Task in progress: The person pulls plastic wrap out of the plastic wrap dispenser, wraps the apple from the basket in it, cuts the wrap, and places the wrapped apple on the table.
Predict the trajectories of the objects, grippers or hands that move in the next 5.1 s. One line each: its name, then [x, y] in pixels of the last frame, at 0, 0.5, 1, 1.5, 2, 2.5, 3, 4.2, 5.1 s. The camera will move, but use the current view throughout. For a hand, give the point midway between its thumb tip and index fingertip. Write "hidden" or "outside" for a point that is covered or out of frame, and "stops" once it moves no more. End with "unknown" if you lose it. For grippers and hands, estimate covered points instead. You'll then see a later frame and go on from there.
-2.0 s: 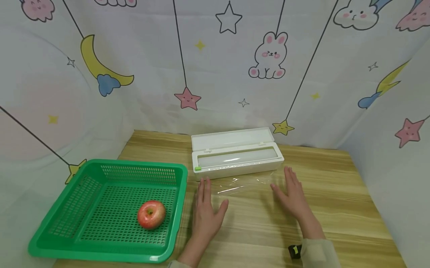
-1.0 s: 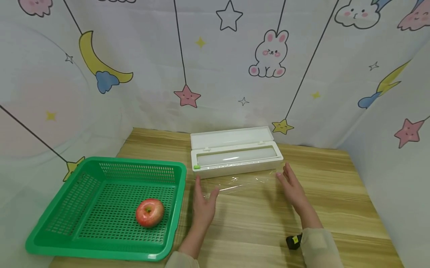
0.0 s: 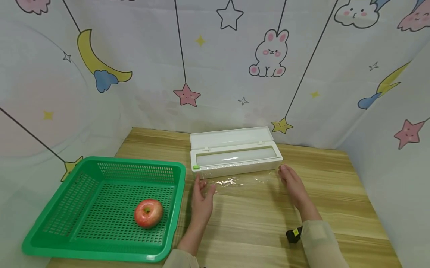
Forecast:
clear plastic wrap sheet: [240, 179] [240, 179] [241, 179] [241, 179] [241, 179] [241, 179] [241, 178] [243, 169] [244, 159]
left hand: [203, 178] [205, 180] [208, 183] [207, 183] [205, 182] [205, 182] [205, 182] [204, 170] [203, 159]

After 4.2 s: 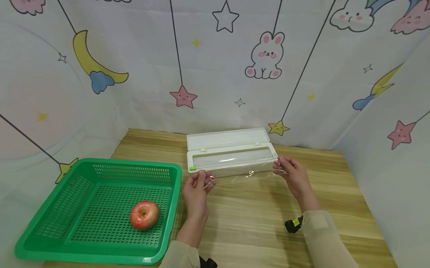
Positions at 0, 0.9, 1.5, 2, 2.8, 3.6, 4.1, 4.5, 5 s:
clear plastic wrap sheet: [240, 170] [240, 160] [240, 157] [239, 155] [240, 153] [242, 151] stops
left hand: [201, 171] [200, 160] [199, 155] [198, 152] [197, 149] stops
right hand: [274, 158] [274, 150] [275, 145] [277, 142] [280, 138] [283, 136] [286, 135] [289, 136] [292, 136]

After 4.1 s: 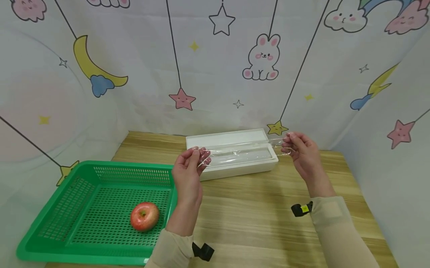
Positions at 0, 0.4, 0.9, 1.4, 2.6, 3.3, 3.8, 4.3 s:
clear plastic wrap sheet: [241, 152] [241, 151] [242, 151] [242, 152] [245, 150] [247, 150] [249, 147] [251, 148]
right hand: [284, 135] [287, 136] [290, 136] [291, 136] [300, 131] [306, 131] [311, 126] [318, 125]

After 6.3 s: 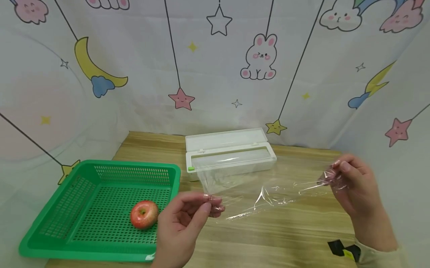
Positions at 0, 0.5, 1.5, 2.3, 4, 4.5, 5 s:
clear plastic wrap sheet: [254, 184] [253, 201] [247, 213] [244, 216] [243, 219] stops
left hand: [206, 201] [211, 231] [217, 260] outside unknown
right hand: [330, 166] [324, 189] [313, 219] [290, 237] [298, 257] [302, 246] [290, 223]

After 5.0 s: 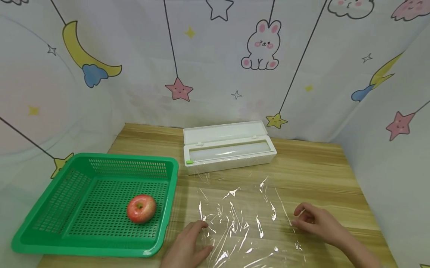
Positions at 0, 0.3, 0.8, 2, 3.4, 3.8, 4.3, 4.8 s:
left hand: [208, 235] [209, 230] [207, 221] [162, 192] [134, 200] [136, 202] [140, 204] [141, 207]
right hand: [289, 218] [281, 213] [273, 207] [261, 199] [255, 201] stops

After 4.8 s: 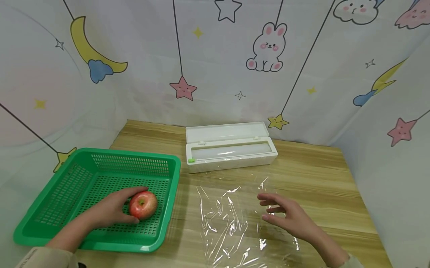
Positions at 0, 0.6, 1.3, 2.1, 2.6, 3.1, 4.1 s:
red apple: [143, 205] [143, 204] [140, 195] [150, 190] [167, 190] [185, 190] [215, 195]
left hand: [143, 204] [143, 203] [140, 194] [149, 190] [166, 189] [183, 187] [210, 193]

